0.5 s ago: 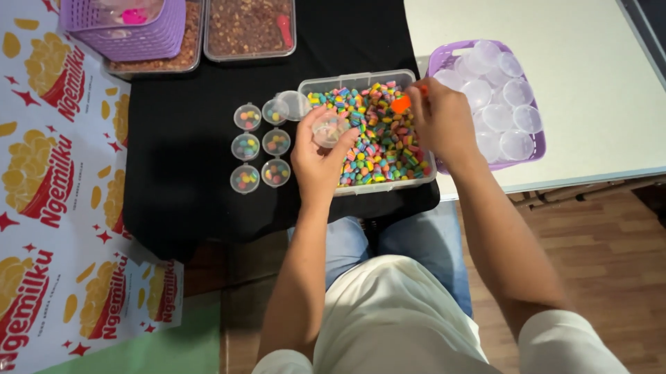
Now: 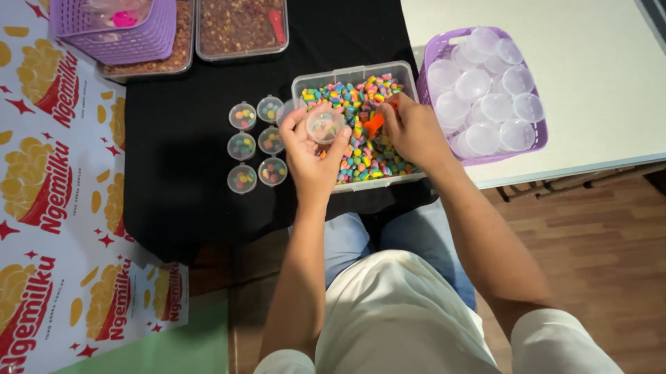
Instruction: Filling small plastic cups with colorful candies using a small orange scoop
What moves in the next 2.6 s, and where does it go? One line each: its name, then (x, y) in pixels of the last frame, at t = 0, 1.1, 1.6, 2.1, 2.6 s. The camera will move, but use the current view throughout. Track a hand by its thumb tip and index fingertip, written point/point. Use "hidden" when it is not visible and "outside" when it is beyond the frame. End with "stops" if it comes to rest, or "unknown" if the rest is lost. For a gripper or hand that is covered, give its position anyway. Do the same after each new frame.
small orange scoop: (379, 118) (377, 108) (376, 106) (396, 99) (391, 125)
small clear plastic cup with hinged lid: (324, 125) (333, 126) (330, 123) (353, 129) (361, 137)
left hand: (349, 130)/(304, 109) (356, 135)/(314, 114) (355, 132)/(317, 109) (370, 146)/(347, 110) (382, 154)/(360, 116)
right hand: (383, 107)/(385, 114) (380, 93)/(387, 109) (385, 87)/(378, 100) (411, 81)/(400, 93) (406, 113)/(393, 116)

